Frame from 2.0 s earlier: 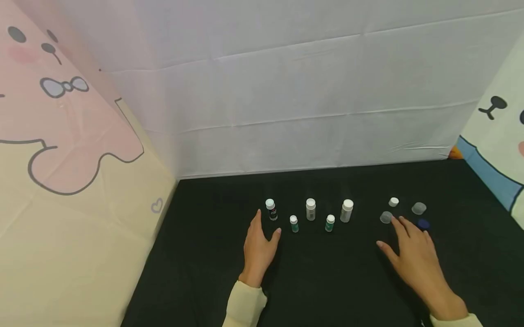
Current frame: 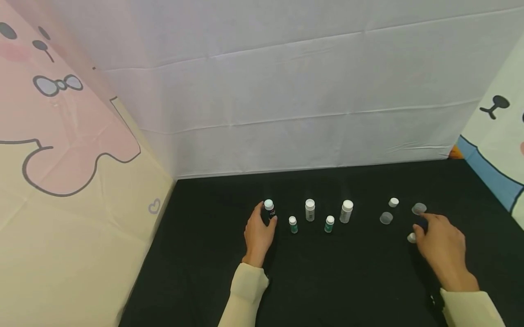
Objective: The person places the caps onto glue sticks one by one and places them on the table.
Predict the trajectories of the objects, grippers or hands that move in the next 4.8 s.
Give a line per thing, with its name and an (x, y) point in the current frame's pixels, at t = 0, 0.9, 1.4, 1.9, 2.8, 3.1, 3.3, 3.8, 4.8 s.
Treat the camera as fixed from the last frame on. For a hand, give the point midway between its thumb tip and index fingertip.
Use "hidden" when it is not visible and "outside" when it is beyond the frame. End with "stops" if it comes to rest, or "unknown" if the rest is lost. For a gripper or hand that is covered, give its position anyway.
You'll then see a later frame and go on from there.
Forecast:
dark blue glue stick: (270, 210) (269, 211) (269, 214) (267, 218) (273, 226) (277, 230) (279, 231) (286, 235) (302, 240)
dark blue cap: hidden (423, 224) (424, 224) (420, 224) (379, 229) (364, 232) (357, 234) (339, 236) (320, 241)
left hand: (268, 209) (271, 210) (271, 212) (269, 216) (272, 225) (275, 229) (277, 231) (283, 233) (299, 238)
right hand: (420, 222) (420, 222) (422, 222) (416, 223) (378, 229) (363, 231) (356, 232) (339, 237) (321, 245)

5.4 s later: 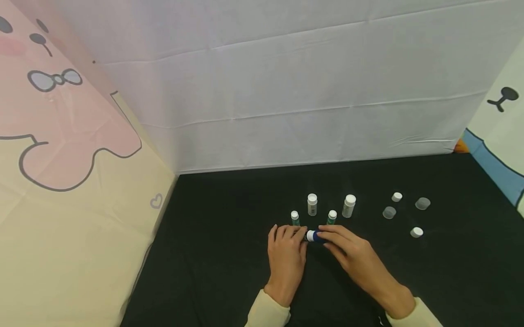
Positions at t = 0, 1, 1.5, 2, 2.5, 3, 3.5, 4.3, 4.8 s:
dark blue glue stick: (309, 236) (313, 240) (315, 241) (313, 242) (313, 243) (313, 244) (309, 243) (287, 242) (273, 239)
dark blue cap: (318, 237) (322, 240) (321, 242) (318, 243) (317, 245) (317, 244) (316, 243) (296, 240) (283, 238)
left hand: (305, 234) (313, 237) (314, 237) (311, 237) (311, 239) (311, 238) (308, 240) (287, 241) (274, 238)
right hand: (320, 239) (320, 242) (321, 243) (320, 245) (318, 248) (317, 244) (314, 243) (330, 240) (345, 236)

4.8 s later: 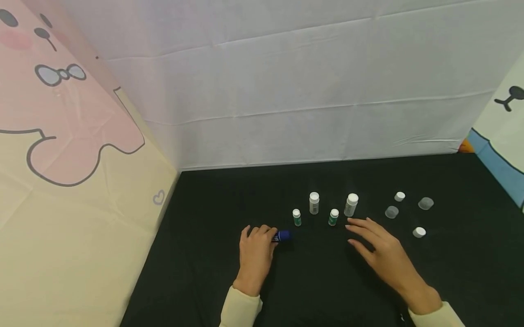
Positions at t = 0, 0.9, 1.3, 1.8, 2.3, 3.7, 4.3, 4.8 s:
dark blue glue stick: (275, 237) (260, 234) (254, 233) (247, 231) (242, 231) (242, 232) (238, 232) (234, 232)
dark blue cap: (285, 235) (268, 232) (263, 231) (256, 229) (251, 230) stops
small white cap: (419, 233) (419, 233) (419, 233) (419, 233) (419, 233) (419, 234) (415, 232) (406, 231)
left hand: (276, 236) (261, 233) (256, 232) (248, 230) (243, 230) (242, 230) (252, 228) (264, 224)
right hand: (347, 234) (369, 229) (378, 226) (395, 227) (405, 227) (415, 234) (412, 233) (402, 233)

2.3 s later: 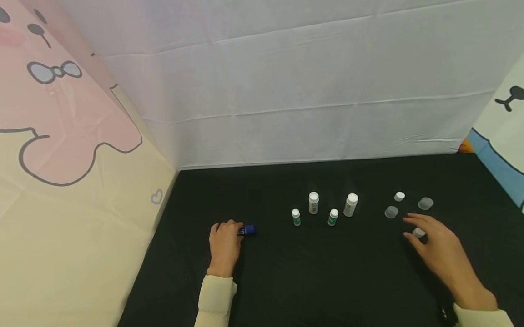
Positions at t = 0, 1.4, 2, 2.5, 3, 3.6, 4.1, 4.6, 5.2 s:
small white cap: (418, 233) (419, 234) (416, 233) (407, 232) (393, 232) (380, 233) (369, 235) (361, 237) (359, 239)
left hand: (242, 230) (240, 230) (251, 228) (263, 224) (277, 223) (287, 222) (291, 219) (294, 217) (297, 217)
right hand: (404, 227) (415, 235) (411, 234) (402, 234) (389, 232) (375, 233) (364, 236) (355, 238) (353, 240)

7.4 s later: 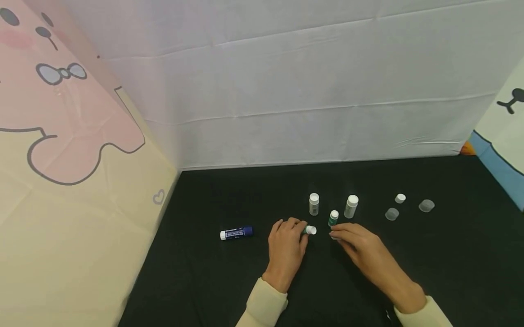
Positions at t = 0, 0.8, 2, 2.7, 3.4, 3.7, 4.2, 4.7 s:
small white cap: (336, 236) (325, 231) (319, 231) stops
right hand: (330, 236) (325, 236) (319, 234) (320, 235) (320, 232) (319, 232) (318, 233) (317, 236)

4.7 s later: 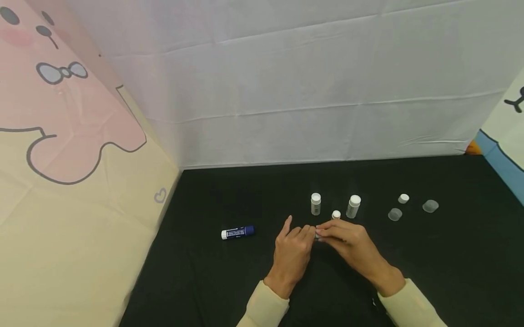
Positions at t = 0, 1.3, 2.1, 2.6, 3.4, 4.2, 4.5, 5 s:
small green glue stick: (316, 233) (291, 227) (279, 224) (278, 224) (279, 228) (270, 228) stops
small white cap: (319, 234) (299, 225) (286, 221) (284, 224) (285, 227) hidden hidden hidden
left hand: (311, 231) (293, 226) (281, 224) (279, 224) (279, 228) (302, 213) (307, 209) (311, 206)
right hand: (318, 236) (340, 233) (366, 225) (378, 222) (388, 221) (393, 219) stops

